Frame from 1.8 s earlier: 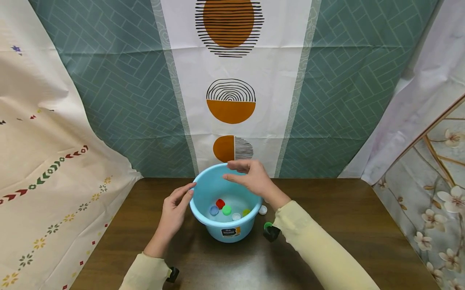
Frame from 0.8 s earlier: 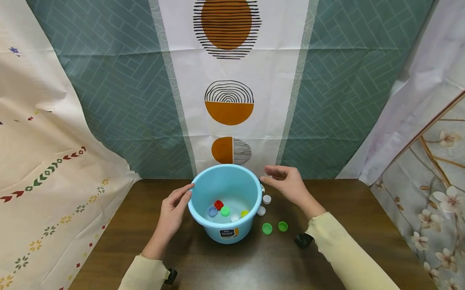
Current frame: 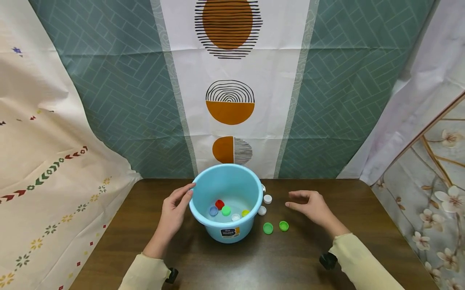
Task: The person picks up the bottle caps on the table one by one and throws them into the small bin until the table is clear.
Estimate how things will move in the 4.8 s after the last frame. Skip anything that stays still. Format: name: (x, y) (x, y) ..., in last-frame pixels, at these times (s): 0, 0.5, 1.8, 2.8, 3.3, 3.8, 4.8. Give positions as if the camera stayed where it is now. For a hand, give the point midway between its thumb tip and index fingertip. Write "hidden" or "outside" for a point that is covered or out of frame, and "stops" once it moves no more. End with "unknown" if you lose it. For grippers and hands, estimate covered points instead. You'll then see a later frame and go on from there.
lime green bottle cap: (283, 226) (283, 226) (283, 224) (288, 204) (286, 195) (281, 183) (248, 170)
right hand: (286, 200) (287, 214) (280, 226) (285, 207) (283, 199) (278, 186) (244, 173)

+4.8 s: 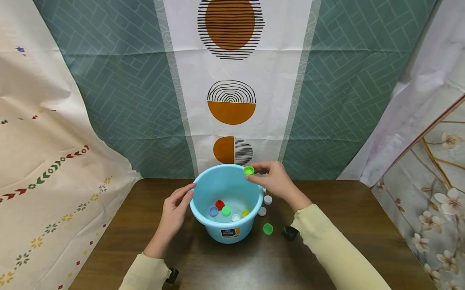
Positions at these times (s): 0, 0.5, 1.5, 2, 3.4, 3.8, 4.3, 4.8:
lime green bottle cap: (248, 170) (231, 177) (218, 183) (235, 219) stops
right hand: (245, 173) (227, 181) (213, 186) (216, 183) (269, 176) (268, 186) (266, 196) (263, 199)

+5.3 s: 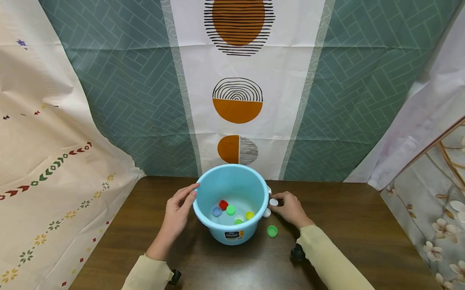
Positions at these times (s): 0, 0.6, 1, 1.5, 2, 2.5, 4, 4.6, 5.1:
white bottle cap: (273, 202) (282, 206) (288, 198) (289, 190) (283, 181) (272, 174) (233, 176) (226, 177) hidden
right hand: (269, 203) (278, 207) (284, 200) (284, 192) (278, 183) (267, 176) (227, 179) (219, 180) (222, 178)

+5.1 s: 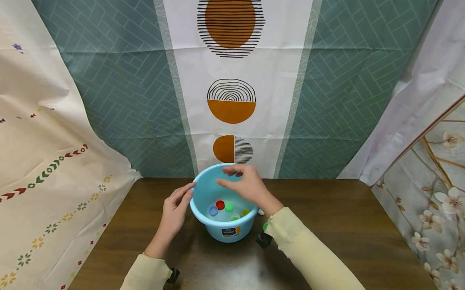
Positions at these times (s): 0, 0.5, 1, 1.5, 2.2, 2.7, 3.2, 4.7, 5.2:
white bottle cap: (261, 212) (261, 212) (261, 212) (261, 212) (261, 212) (263, 209) (266, 208) (287, 183) (273, 170)
right hand: (217, 177) (233, 170) (263, 168) (272, 182) (262, 206) (258, 211) (263, 211) (283, 185) (269, 173)

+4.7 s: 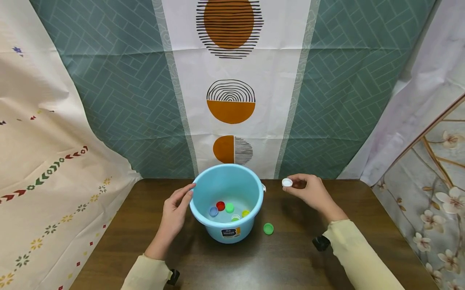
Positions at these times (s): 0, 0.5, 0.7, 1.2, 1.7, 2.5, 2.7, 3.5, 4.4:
white bottle cap: (287, 183) (272, 170) (262, 169) (236, 173) (223, 175) (222, 219) stops
right hand: (283, 186) (269, 173) (258, 172) (233, 176) (218, 179) (213, 178) (216, 178) (263, 180) (272, 217)

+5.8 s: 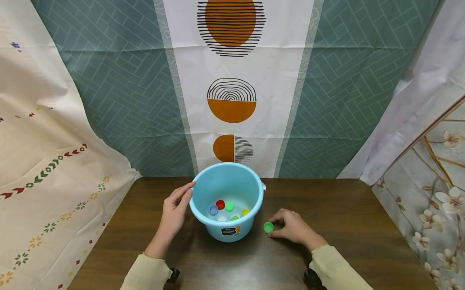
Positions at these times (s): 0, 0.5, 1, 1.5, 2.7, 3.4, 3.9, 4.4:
green bottle cap: (268, 227) (279, 217) (291, 200) (295, 189) (266, 171) (237, 175) (229, 177) (225, 179)
right hand: (266, 230) (276, 220) (288, 203) (292, 192) (263, 173) (234, 178) (226, 180) (222, 182)

